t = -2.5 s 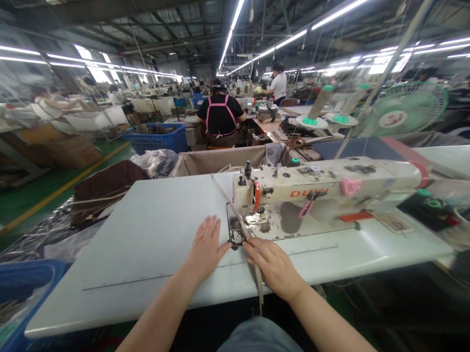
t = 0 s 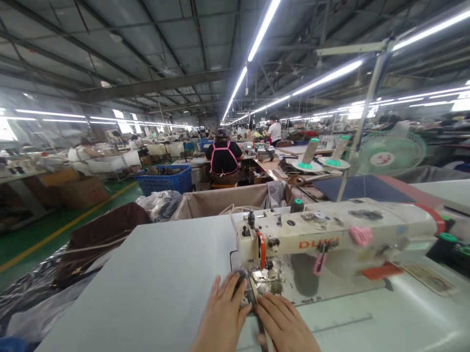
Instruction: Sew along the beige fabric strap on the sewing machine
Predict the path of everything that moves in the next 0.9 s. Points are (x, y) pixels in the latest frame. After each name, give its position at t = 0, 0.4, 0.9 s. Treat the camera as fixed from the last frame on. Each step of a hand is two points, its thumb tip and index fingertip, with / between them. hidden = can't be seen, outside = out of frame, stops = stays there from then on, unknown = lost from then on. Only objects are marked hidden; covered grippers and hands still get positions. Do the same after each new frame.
beige fabric strap: (254, 290) (254, 288) (257, 308)
left hand: (240, 302)/(247, 281) (240, 301)/(245, 280) (242, 307)/(252, 295)

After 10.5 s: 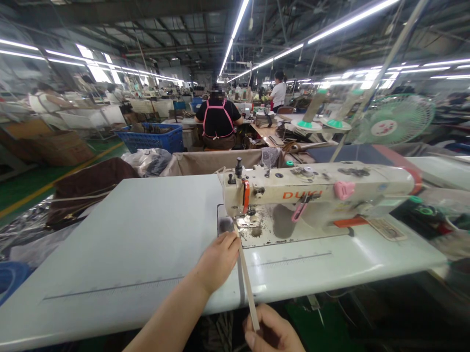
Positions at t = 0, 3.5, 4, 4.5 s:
beige fabric strap: (244, 266) (239, 253) (244, 270) (244, 267)

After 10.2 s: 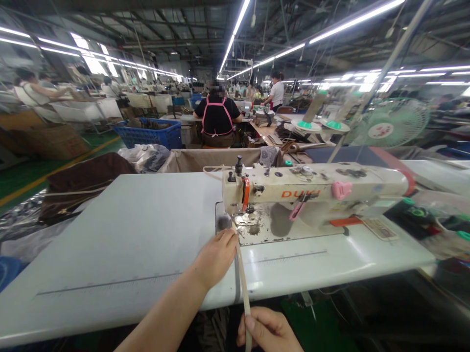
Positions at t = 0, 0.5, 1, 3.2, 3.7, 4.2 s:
beige fabric strap: (242, 269) (241, 267) (241, 265) (240, 264) (240, 251) (242, 261)

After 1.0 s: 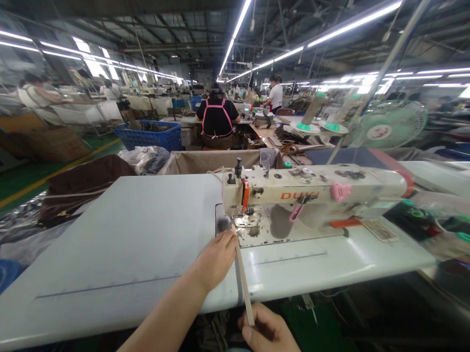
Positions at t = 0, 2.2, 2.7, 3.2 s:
beige fabric strap: (241, 267) (240, 266) (240, 253) (242, 263)

